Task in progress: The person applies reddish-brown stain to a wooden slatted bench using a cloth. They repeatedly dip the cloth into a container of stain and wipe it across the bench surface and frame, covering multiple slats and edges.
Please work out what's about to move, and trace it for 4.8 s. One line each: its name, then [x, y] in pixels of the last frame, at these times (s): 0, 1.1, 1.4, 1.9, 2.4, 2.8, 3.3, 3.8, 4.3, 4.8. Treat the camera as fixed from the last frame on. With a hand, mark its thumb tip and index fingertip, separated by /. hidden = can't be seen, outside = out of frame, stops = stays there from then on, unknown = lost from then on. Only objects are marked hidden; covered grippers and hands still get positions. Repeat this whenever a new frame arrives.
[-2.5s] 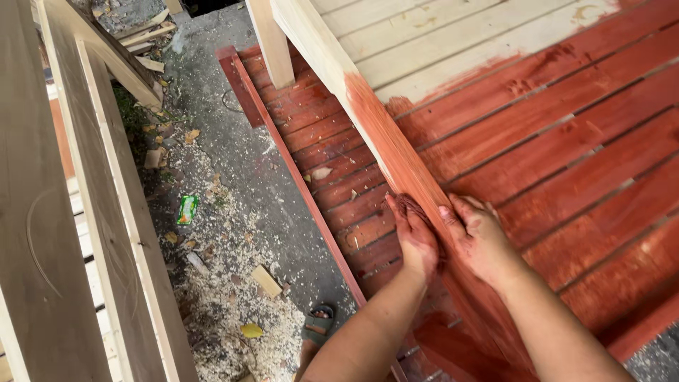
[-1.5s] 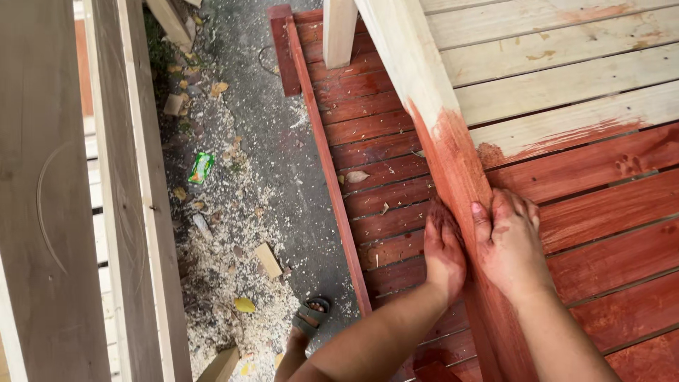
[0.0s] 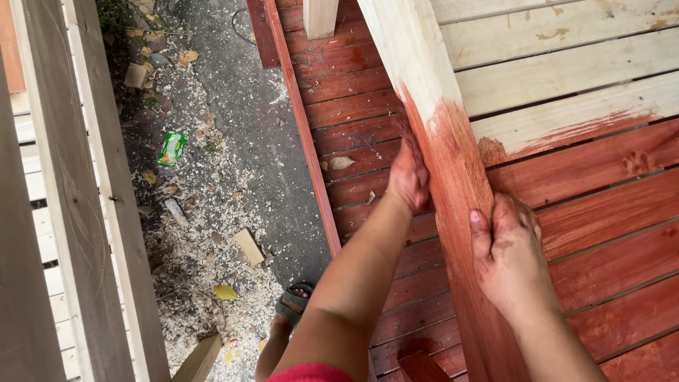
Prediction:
stain-soaked red cloth: [418, 159] [435, 352] [445, 331] [408, 184] [425, 166] [398, 109] outside outside [431, 102] [443, 206]
left hand: [405, 128]/[441, 125] [430, 316]/[463, 335] [440, 315]/[468, 332] [415, 161]/[426, 181] [463, 180]/[456, 184] [439, 110]/[426, 124] outside outside [456, 156]/[423, 156] [466, 258]/[464, 242]
right hand: [475, 211]/[486, 203] [524, 281]/[525, 259] [511, 265]/[514, 244] [502, 205]/[489, 189] [549, 174]/[483, 157] [502, 116]/[459, 107] [416, 129]/[434, 115] [408, 128]/[432, 107] [545, 158]/[517, 146] [509, 119]/[466, 122]

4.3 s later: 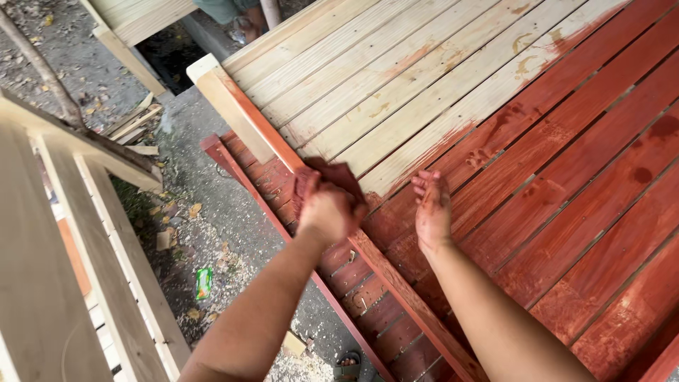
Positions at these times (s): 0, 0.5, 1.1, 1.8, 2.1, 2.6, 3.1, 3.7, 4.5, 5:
stain-soaked red cloth: [331, 180] [371, 244] [295, 141] [301, 135] [319, 157] [316, 135] [299, 164] [239, 78] [298, 138] [331, 186]
left hand: [364, 206]/[349, 215] [401, 275]/[400, 263] [287, 134]/[285, 132] [301, 151]/[293, 153] [335, 166]/[327, 176] [324, 148]/[308, 119] [318, 173]/[300, 154] [256, 85]/[246, 81] [313, 144]/[301, 135] [339, 190]/[330, 172]
right hand: [433, 175]/[417, 174] [390, 164]/[374, 175] [329, 117]/[321, 134] [333, 139]/[327, 150] [343, 160]/[334, 171] [333, 127]/[311, 136] [338, 120]/[326, 124] [315, 143]/[306, 133] [313, 133]/[313, 130] [310, 136]/[312, 126]

